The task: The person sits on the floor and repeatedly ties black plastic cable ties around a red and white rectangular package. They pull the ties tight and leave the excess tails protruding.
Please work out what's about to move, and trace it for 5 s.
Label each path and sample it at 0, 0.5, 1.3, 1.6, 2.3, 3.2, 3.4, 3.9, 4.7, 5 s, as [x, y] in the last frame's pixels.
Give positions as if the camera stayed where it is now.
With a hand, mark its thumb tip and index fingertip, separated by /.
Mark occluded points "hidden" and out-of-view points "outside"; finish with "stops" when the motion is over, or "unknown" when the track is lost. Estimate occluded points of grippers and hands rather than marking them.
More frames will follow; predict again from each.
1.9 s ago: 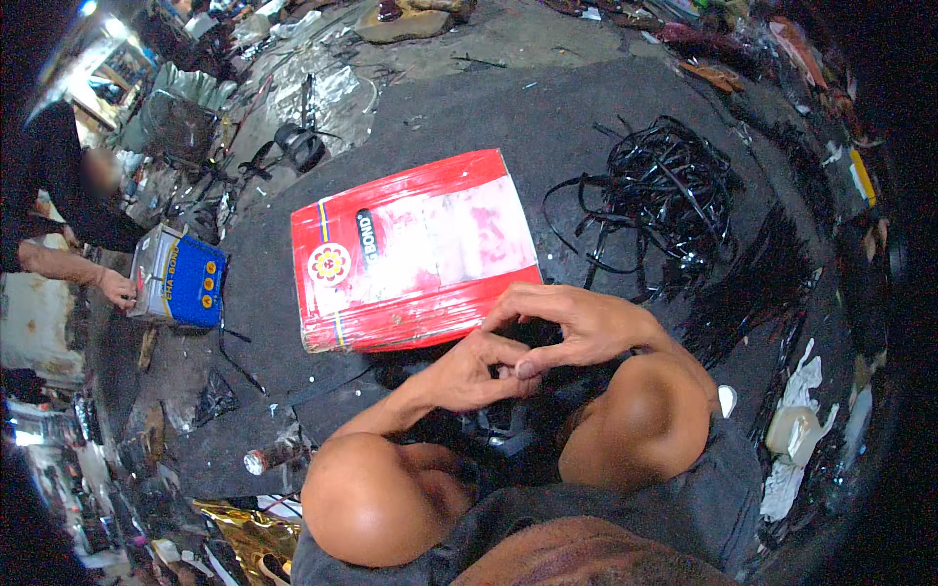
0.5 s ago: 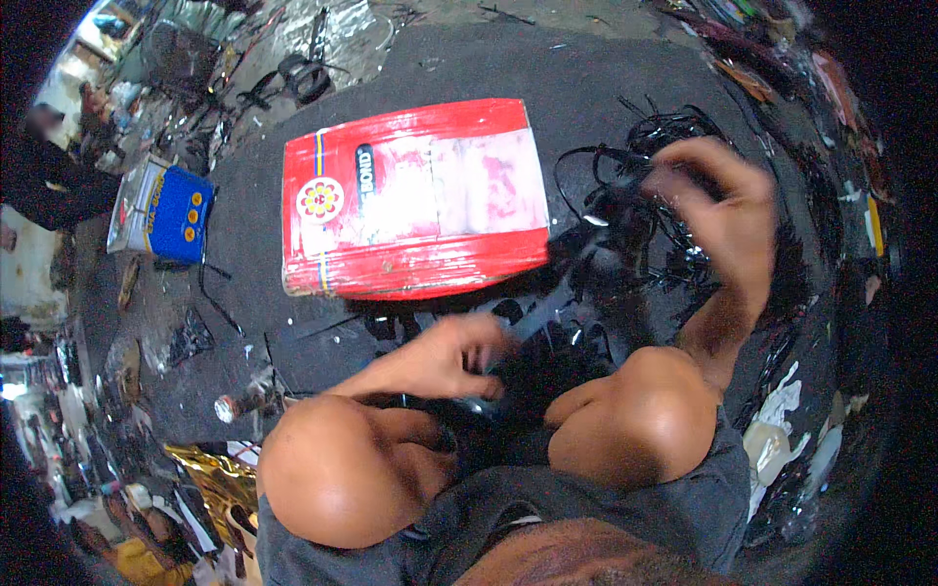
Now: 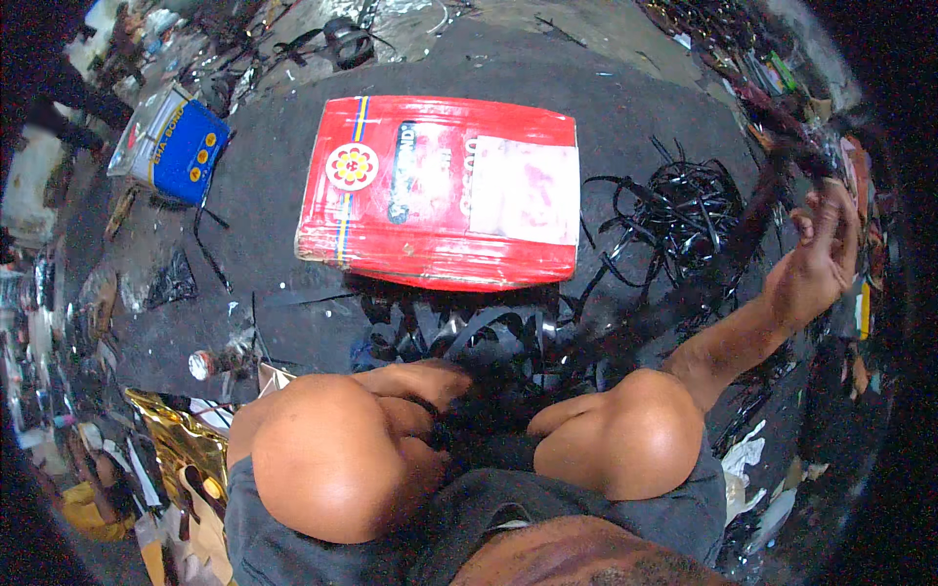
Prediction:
black plastic strip: [674, 305] [479, 208] [386, 177] [394, 177] [395, 171] [398, 173] [404, 176] [423, 173] [561, 192] [561, 186]
left hand: [474, 412]/[497, 387] [414, 264]/[422, 226] [529, 189]/[528, 167] [523, 186]/[523, 174] [525, 190]/[524, 177] [528, 178]/[519, 171] [539, 181]/[536, 177] [555, 182]/[548, 179] [552, 187]/[548, 183] [547, 179]/[543, 175]
right hand: [826, 193]/[825, 178] [581, 166]/[585, 168] [539, 183]/[545, 178] [543, 191]/[549, 173] [546, 195]/[548, 182] [549, 168]/[563, 170] [556, 170]/[565, 181] [594, 154]/[572, 179] [599, 228]/[608, 224] [572, 138]/[563, 145]

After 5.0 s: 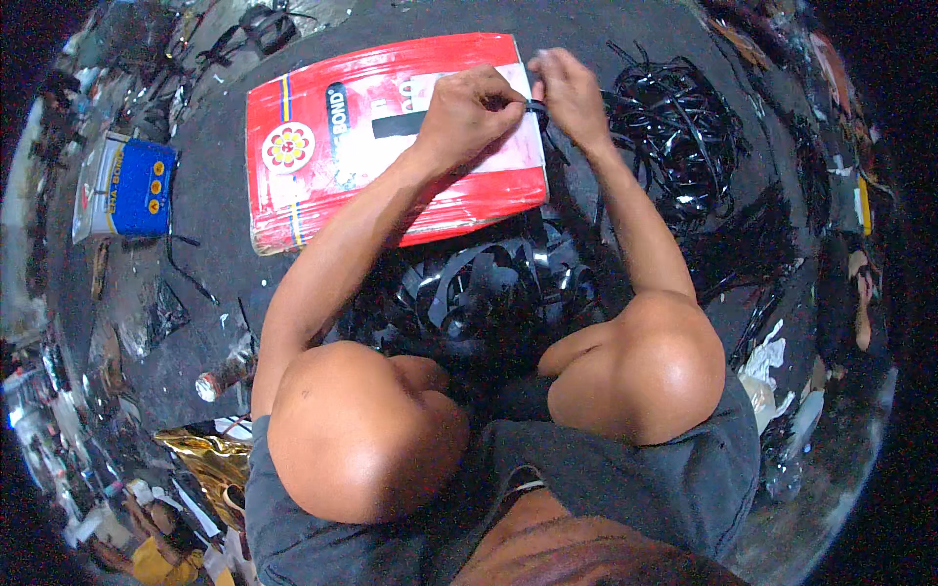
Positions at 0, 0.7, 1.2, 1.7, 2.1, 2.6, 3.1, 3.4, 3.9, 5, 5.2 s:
black plastic strip: [536, 108] [548, 134] [547, 145] [668, 127] hidden hidden hidden hidden hidden hidden hidden
black plastic strip: hidden hidden hidden hidden [521, 259] [698, 220] [476, 190] [373, 133] [331, 141] [355, 150] [355, 145]
left hand: [518, 103]/[513, 100] [529, 110]/[531, 105] [518, 125]/[528, 113] [471, 270]/[474, 253] [517, 277]/[487, 281] [495, 337]/[491, 329] [442, 235]/[430, 159] [229, 184]/[220, 198] [238, 180]/[220, 196] [502, 123]/[497, 109] [501, 119]/[499, 106]
right hand: [539, 58]/[532, 66] [547, 119]/[546, 129] [545, 125]/[546, 134] [688, 100]/[690, 104] [559, 291]/[494, 191] [828, 145]/[806, 118] [527, 213]/[515, 153] [509, 128]/[515, 127] [443, 144]/[451, 122] [520, 119]/[518, 102] [520, 118]/[518, 100]

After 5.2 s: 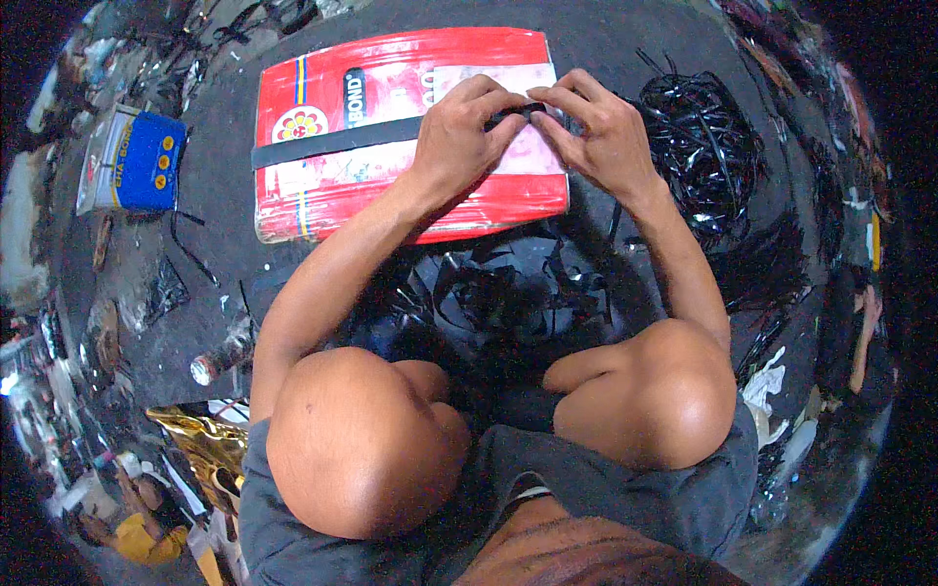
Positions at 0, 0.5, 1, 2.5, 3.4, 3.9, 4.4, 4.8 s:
black plastic strip: [366, 135] [366, 134] [380, 134] [562, 116] [564, 131] [572, 142] [592, 170] hidden
left hand: [521, 119]/[520, 105] [521, 120]/[519, 107] [519, 115]/[515, 105] [547, 111]/[542, 109] [546, 107]/[544, 104] [543, 115]/[550, 109] [555, 194]/[574, 178] [527, 288]/[534, 275]
right hand: [542, 119]/[540, 101] [546, 128]/[545, 106] [544, 112]/[549, 99] [581, 135]/[586, 136] [572, 125]/[574, 130] [582, 133]/[587, 135] [612, 143]/[619, 148] [723, 118]/[721, 115]

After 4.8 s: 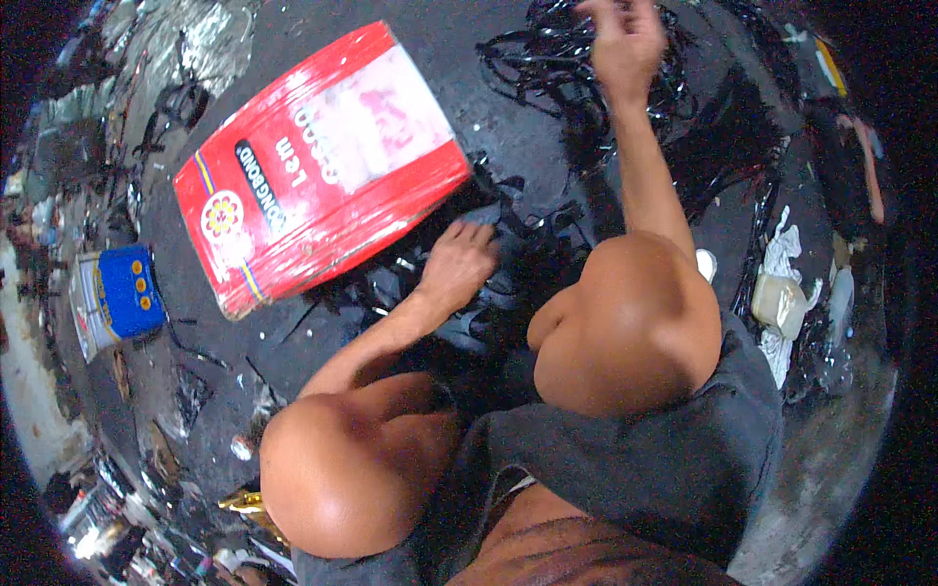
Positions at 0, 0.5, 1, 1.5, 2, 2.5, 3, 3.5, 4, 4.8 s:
black plastic strip: hidden [424, 209] [389, 92] [333, 147] [271, 188] [272, 186] [277, 180] [293, 177] [337, 140] [459, 97]
left hand: [491, 258]/[493, 242] [426, 215]/[415, 225] [239, 299]/[247, 309] [293, 133]/[263, 102] [391, 113]/[384, 102] [387, 109]/[380, 106] [396, 102]/[386, 99] [419, 88]/[413, 86] stops
right hand: [597, 5]/[595, 3] [446, 217]/[438, 194] outside [391, 106]/[379, 81] [406, 106]/[407, 91] [412, 101]/[413, 85] [412, 79]/[429, 75] [438, 47]/[441, 73] [486, 86]/[497, 79] [462, 80]/[468, 88]

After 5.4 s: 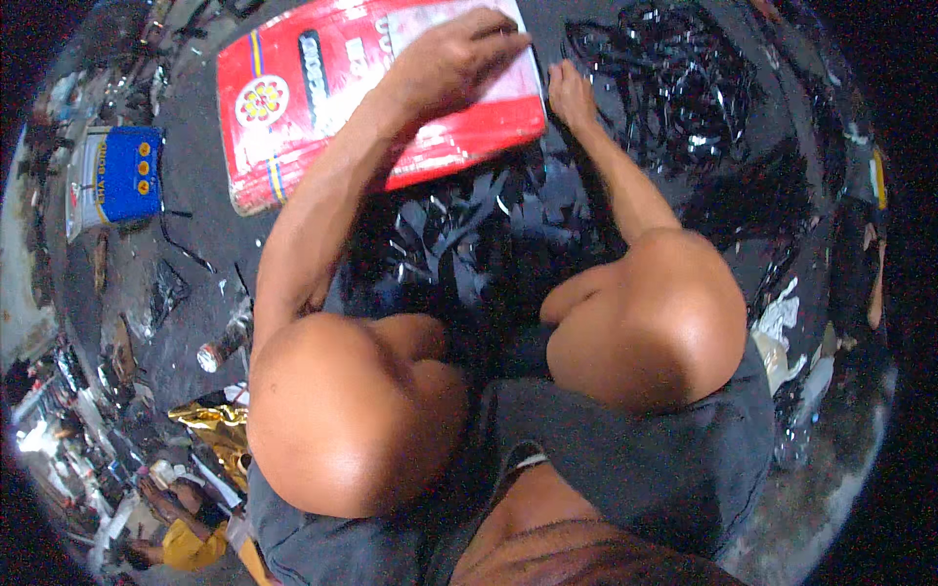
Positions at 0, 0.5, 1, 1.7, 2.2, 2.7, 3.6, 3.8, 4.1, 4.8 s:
black plastic strip: [547, 82] [589, 86] hidden hidden hidden hidden hidden hidden hidden hidden
black plastic strip: hidden hidden [549, 205] [491, 203] [726, 140] [484, 242] [299, 97] [319, 87] stops
left hand: [512, 58]/[526, 44] [521, 209]/[520, 189] [525, 203]/[523, 192] [394, 154]/[350, 164] [461, 294]/[465, 277] [484, 218]/[484, 164] [403, 42]/[394, 2] [458, 47]/[457, 24] [471, 50]/[466, 41] [469, 47]/[461, 44]
right hand: [554, 68]/[558, 71] [607, 60]/[613, 70] [616, 100]/[549, 46] [508, 150]/[491, 157] unknown

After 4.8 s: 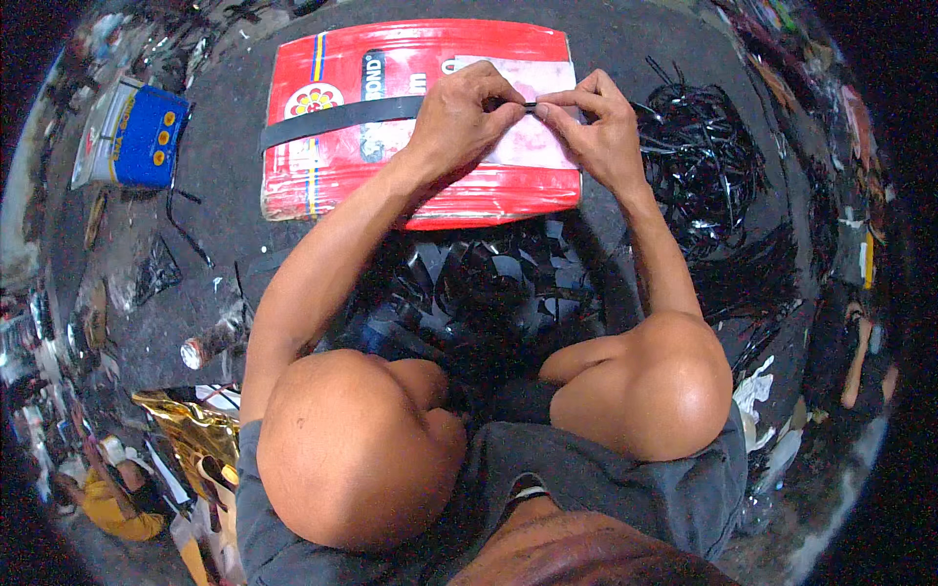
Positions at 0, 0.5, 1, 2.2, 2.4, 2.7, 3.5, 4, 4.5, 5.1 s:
black plastic strip: [374, 110] [381, 117] [403, 117] [573, 112] [575, 119] [573, 123] [581, 174] hidden hidden hidden
black plastic strip: hidden hidden hidden hidden hidden hidden hidden [552, 221] [623, 227] [394, 98]
left hand: [519, 108]/[513, 103] [527, 104]/[520, 99] [566, 105]/[559, 101] [562, 111]/[559, 105] [566, 109]/[563, 104] [564, 107]/[565, 103] [542, 280]/[577, 257] [573, 245]/[581, 220] [487, 247]/[436, 217] [221, 140]/[211, 154]
right hand: [543, 115]/[550, 99] [556, 92]/[571, 101] [593, 94]/[582, 107] [579, 75]/[572, 86] [575, 103]/[572, 114] [579, 115]/[579, 122] [601, 152]/[606, 154] [621, 213]/[612, 145] [634, 170]/[600, 189] [545, 95]/[544, 109]

